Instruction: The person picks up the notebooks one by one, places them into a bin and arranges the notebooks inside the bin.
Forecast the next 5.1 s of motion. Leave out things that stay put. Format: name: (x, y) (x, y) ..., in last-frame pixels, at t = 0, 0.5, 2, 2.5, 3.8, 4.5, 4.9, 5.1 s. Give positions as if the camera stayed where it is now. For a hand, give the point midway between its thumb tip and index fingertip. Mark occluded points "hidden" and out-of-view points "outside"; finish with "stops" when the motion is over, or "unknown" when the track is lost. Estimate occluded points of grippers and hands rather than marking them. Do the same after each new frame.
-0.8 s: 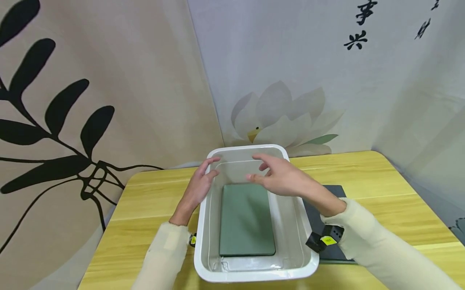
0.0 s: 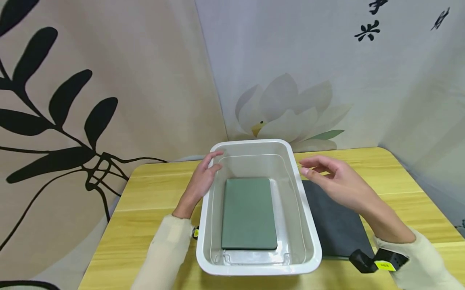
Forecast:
right hand: (295, 168) (312, 175) (342, 191) (343, 193) (340, 201) stops

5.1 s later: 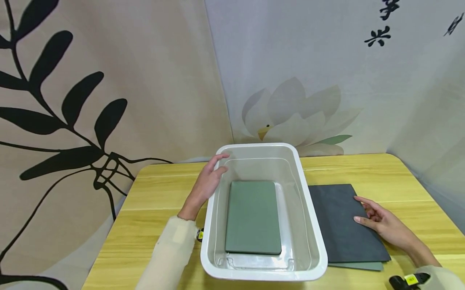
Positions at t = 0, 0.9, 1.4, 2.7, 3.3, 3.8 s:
dark gray notebook: (344, 222) (348, 222) (350, 222) (352, 218) stops
right hand: (350, 206) (352, 206) (350, 209) (352, 203) (354, 200) (353, 196)

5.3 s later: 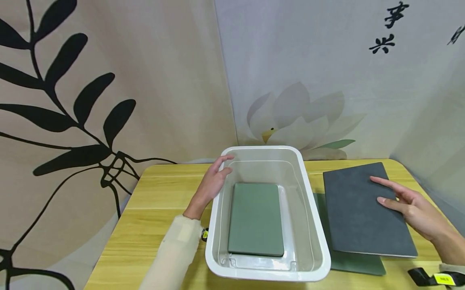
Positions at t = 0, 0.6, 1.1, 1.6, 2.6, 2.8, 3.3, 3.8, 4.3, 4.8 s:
dark gray notebook: (364, 209) (368, 204) (372, 200) (375, 197) (376, 187) (375, 184) (371, 178) (366, 172) (361, 167) (353, 164)
right hand: (367, 186) (375, 181) (380, 177) (383, 175) (388, 163) (387, 161) (384, 155) (379, 147) (375, 141) (366, 137)

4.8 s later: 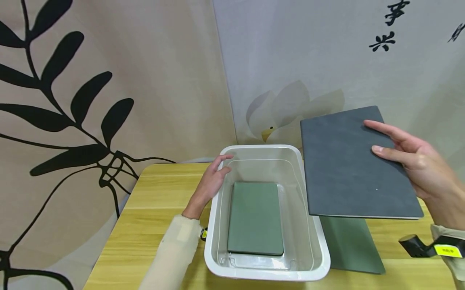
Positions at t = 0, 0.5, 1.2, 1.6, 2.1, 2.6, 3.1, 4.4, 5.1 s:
dark gray notebook: (353, 163) (343, 161) (327, 163) (315, 164) (301, 165) (289, 170) (280, 174) (260, 185) (255, 189)
right hand: (366, 136) (354, 134) (335, 136) (319, 136) (304, 137) (290, 141) (280, 147) (260, 159) (255, 163)

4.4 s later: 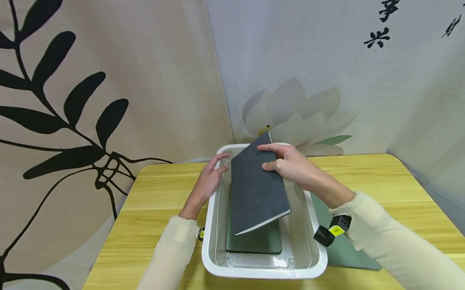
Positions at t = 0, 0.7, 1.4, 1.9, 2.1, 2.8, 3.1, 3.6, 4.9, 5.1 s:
dark gray notebook: (256, 184) (252, 188) (248, 189) (245, 190) (245, 190) (244, 196) (244, 197) (243, 201) (243, 205) (243, 205)
right hand: (256, 157) (251, 162) (248, 164) (245, 166) (244, 167) (243, 174) (243, 176) (241, 181) (239, 187) (240, 187)

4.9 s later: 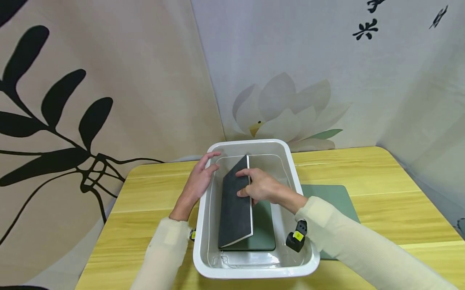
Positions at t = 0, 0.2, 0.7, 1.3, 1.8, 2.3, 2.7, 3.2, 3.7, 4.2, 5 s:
dark gray notebook: (236, 203) (236, 203) (237, 203) (238, 203) (241, 204) (243, 206) (243, 207) stops
right hand: (232, 185) (232, 185) (232, 186) (235, 187) (238, 190) (239, 188) (241, 190) stops

